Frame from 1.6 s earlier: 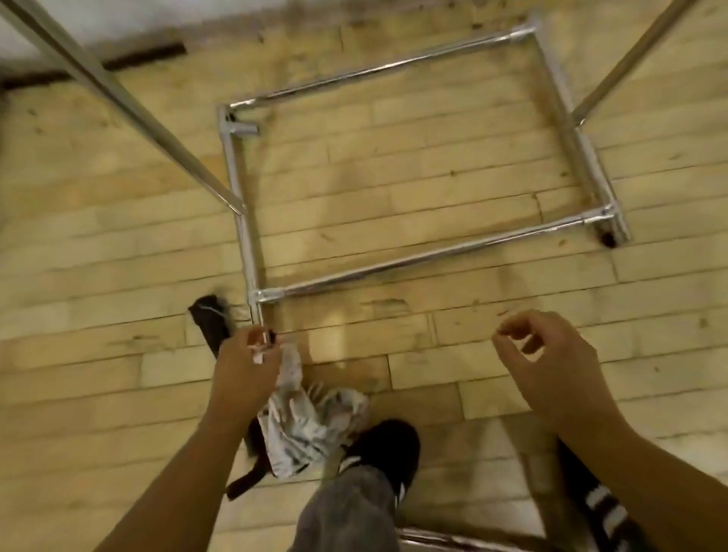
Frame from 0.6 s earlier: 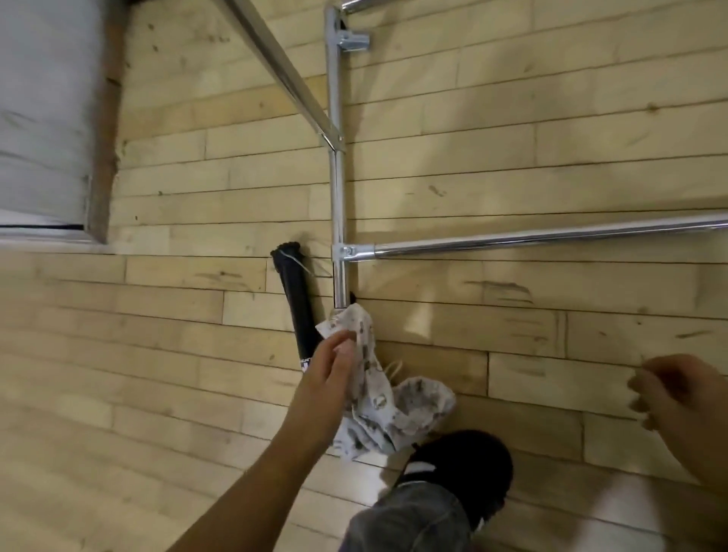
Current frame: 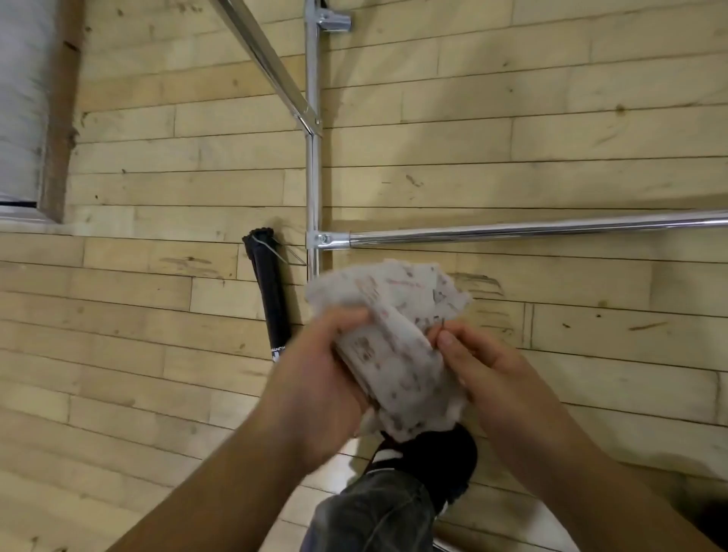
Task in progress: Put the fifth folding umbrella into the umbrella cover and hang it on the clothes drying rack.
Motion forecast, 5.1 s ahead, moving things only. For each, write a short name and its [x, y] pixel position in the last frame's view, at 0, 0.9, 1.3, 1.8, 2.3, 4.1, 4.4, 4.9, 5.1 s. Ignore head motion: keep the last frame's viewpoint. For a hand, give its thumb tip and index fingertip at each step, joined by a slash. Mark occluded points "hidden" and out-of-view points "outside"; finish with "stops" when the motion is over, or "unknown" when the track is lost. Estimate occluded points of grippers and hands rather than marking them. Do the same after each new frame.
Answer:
cream patterned drawstring bag: [396, 347] [475, 315] [444, 317] [410, 320] [455, 345] hidden [468, 320] [487, 301] [490, 294]
black hand pump (folding umbrella stand-in): [275, 319] [275, 319] [275, 319] [275, 319] [276, 332] [388, 304] [371, 276] [273, 208] [274, 228]
left hand: [374, 319]/[406, 300] [434, 273]/[451, 296] [413, 264]/[446, 274] [344, 283]/[372, 276] [294, 321]/[269, 312] [403, 312]/[412, 273] [391, 277]/[396, 269] [388, 248]/[337, 227] [361, 234]/[337, 224]
right hand: [436, 335]/[413, 348] [502, 325]/[479, 329] [459, 321]/[434, 314] [475, 326]/[484, 319] [483, 272]/[461, 295] unknown

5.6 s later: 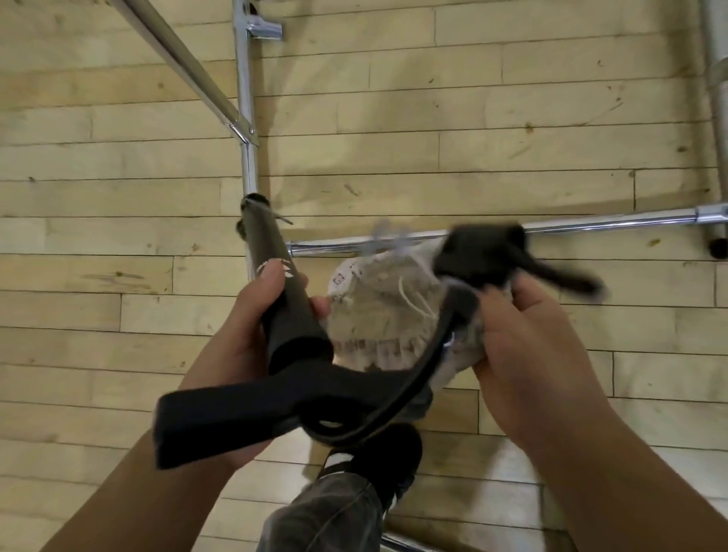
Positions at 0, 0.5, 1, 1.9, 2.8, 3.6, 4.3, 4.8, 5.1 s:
cream patterned drawstring bag: [398, 310] [436, 340] [439, 356] [419, 328] hidden hidden hidden hidden hidden
black hand pump (folding umbrella stand-in): [290, 319] [220, 258] [254, 252] [68, 81] hidden hidden hidden hidden hidden
left hand: [283, 262]/[324, 282] [261, 249]/[267, 243] [303, 263]/[303, 247] [320, 174]/[276, 186] unknown
right hand: [462, 270]/[448, 271] [486, 265]/[451, 262] [492, 271]/[450, 272] [461, 332]/[444, 284] unknown

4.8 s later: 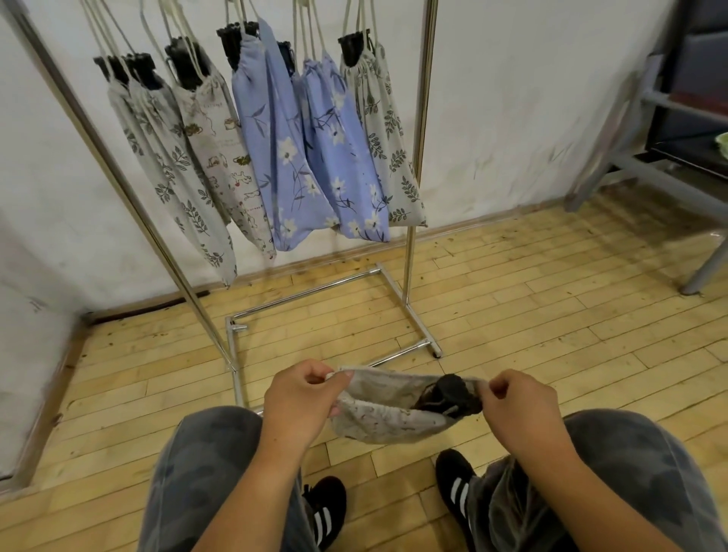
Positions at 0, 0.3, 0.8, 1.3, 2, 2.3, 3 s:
cream patterned drawstring bag: [389, 410] [406, 408] [410, 418] [424, 406] [418, 388] [384, 409] [393, 421]
black hand pump (folding umbrella stand-in): [446, 398] [437, 411] [389, 395] [393, 374] [401, 376] [398, 376] [386, 368]
left hand: [352, 371]/[346, 384] [383, 372]/[378, 391] [406, 374]/[380, 378] [415, 368]/[403, 350] [416, 327]/[417, 359] [415, 313]/[414, 357] [400, 311]/[407, 334]
right hand: [479, 380]/[481, 391] [468, 375]/[458, 383] [443, 362]/[428, 376] [437, 357]/[421, 376] [382, 394]/[400, 335] [371, 381]/[374, 354] [366, 364]/[361, 349]

